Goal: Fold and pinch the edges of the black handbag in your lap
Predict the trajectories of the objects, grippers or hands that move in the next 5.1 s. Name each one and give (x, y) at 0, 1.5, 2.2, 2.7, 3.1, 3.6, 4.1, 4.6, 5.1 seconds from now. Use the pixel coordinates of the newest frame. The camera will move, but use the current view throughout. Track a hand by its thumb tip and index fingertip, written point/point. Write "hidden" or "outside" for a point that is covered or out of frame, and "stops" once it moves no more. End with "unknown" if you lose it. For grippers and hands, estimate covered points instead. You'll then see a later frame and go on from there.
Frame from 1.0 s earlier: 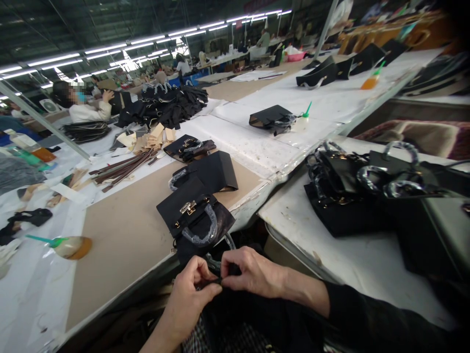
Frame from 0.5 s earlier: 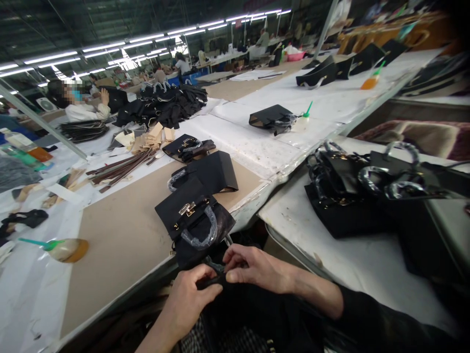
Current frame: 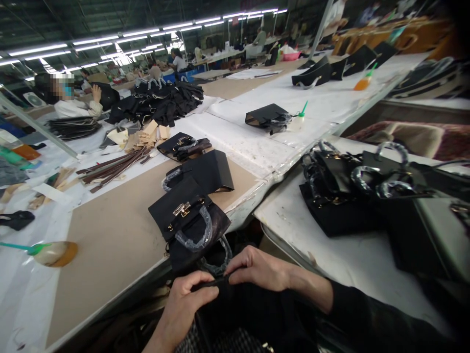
black handbag with gold clasp: (248, 316) (284, 342) (258, 347) (246, 349) (227, 348) (215, 342) (201, 343) (202, 343) outside
left hand: (216, 289)/(218, 293) (246, 294)/(252, 309) outside outside outside outside outside outside outside
right hand: (230, 283)/(224, 285) (274, 316)/(283, 323) (243, 277)/(230, 273) (225, 290)/(207, 283) (185, 316)/(184, 314) (183, 309)/(184, 306) (176, 310)/(178, 309) (175, 308)/(177, 309) (162, 345)/(155, 346)

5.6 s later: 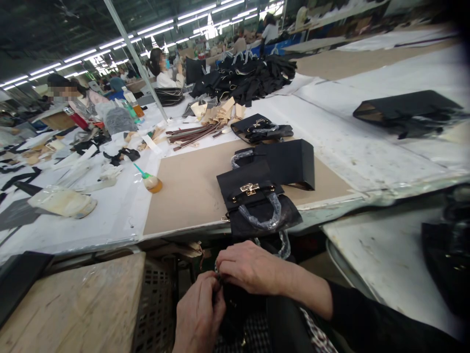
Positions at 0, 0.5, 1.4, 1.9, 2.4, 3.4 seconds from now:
black handbag with gold clasp: (261, 312) (263, 313) (259, 312) (260, 315) (274, 326) (277, 331)
left hand: (214, 289)/(220, 293) (216, 288)/(221, 292) (221, 283)/(222, 287) (221, 292)/(217, 306) (230, 311)/(223, 325) (230, 319)/(222, 332)
right hand: (224, 278)/(226, 278) (231, 279)/(227, 279) (231, 279)/(228, 265) (228, 288)/(221, 291) (240, 300)/(230, 301) (250, 295)/(228, 298)

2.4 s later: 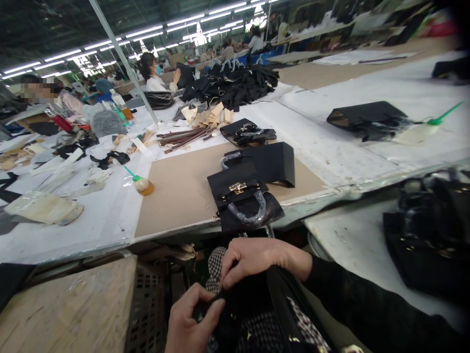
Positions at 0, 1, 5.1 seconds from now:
right hand: (229, 287)/(220, 289) (237, 281)/(218, 286) unknown

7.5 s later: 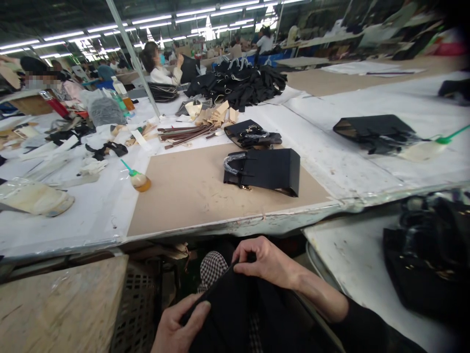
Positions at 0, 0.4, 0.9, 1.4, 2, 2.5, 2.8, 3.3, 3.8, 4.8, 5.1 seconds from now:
black handbag with gold clasp: (246, 314) (247, 311) (249, 316) (252, 322) (256, 328) (259, 316) (260, 314) (298, 341) (301, 333) outside outside
left hand: (209, 302)/(215, 297) (207, 297)/(211, 296) (232, 276)/(226, 287) (236, 276)/(228, 286) (240, 283)/(235, 288) (230, 276)/(228, 281) (245, 278)/(250, 270) (246, 303)/(251, 302) (267, 287)/(264, 281) (309, 337)/(299, 343) (311, 338)/(301, 345)
right hand: (237, 268)/(248, 271) (237, 267)/(246, 269) (243, 276)/(250, 264) (242, 281)/(253, 263) (244, 282)/(254, 267) (269, 295)/(249, 252) unknown

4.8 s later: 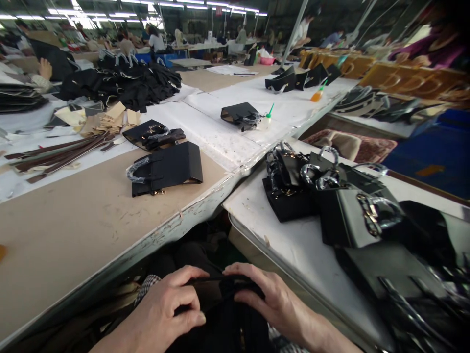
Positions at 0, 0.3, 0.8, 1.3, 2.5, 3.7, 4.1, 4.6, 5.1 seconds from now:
black handbag with gold clasp: (224, 316) (223, 314) (225, 319) (229, 328) (210, 307) (215, 321) (210, 315) stops
left hand: (203, 315)/(194, 329) (204, 314)/(196, 329) (205, 316)/(203, 333) (216, 325)/(206, 337) (188, 271)/(179, 286) (167, 306)/(176, 292) (179, 291)/(181, 287) (181, 287)/(180, 296) (180, 291)/(178, 295)
right hand: (239, 294)/(226, 272) (236, 291)/(229, 293) (238, 305)/(234, 313) (240, 304)/(229, 295) (229, 281)/(226, 279) (215, 293)/(225, 297) (198, 294)/(184, 271) (187, 288)/(186, 291) (193, 289)/(190, 297)

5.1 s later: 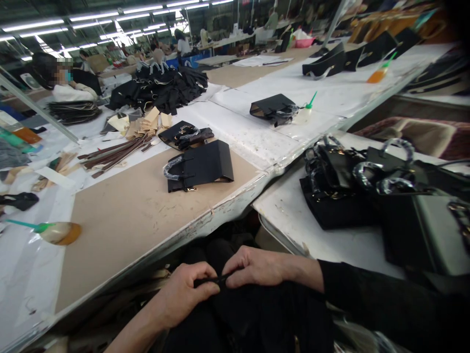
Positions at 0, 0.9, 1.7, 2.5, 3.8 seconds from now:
black handbag with gold clasp: (250, 318) (247, 320) (247, 318) (253, 344) (244, 336)
left hand: (219, 287)/(217, 291) (215, 294)/(214, 284) (211, 295)/(210, 296) outside/(205, 315) (206, 307)/(207, 313)
right hand: (233, 288)/(230, 295) (223, 295)/(230, 285) (222, 295)/(220, 287) (219, 309)/(203, 302) (206, 303)/(216, 306)

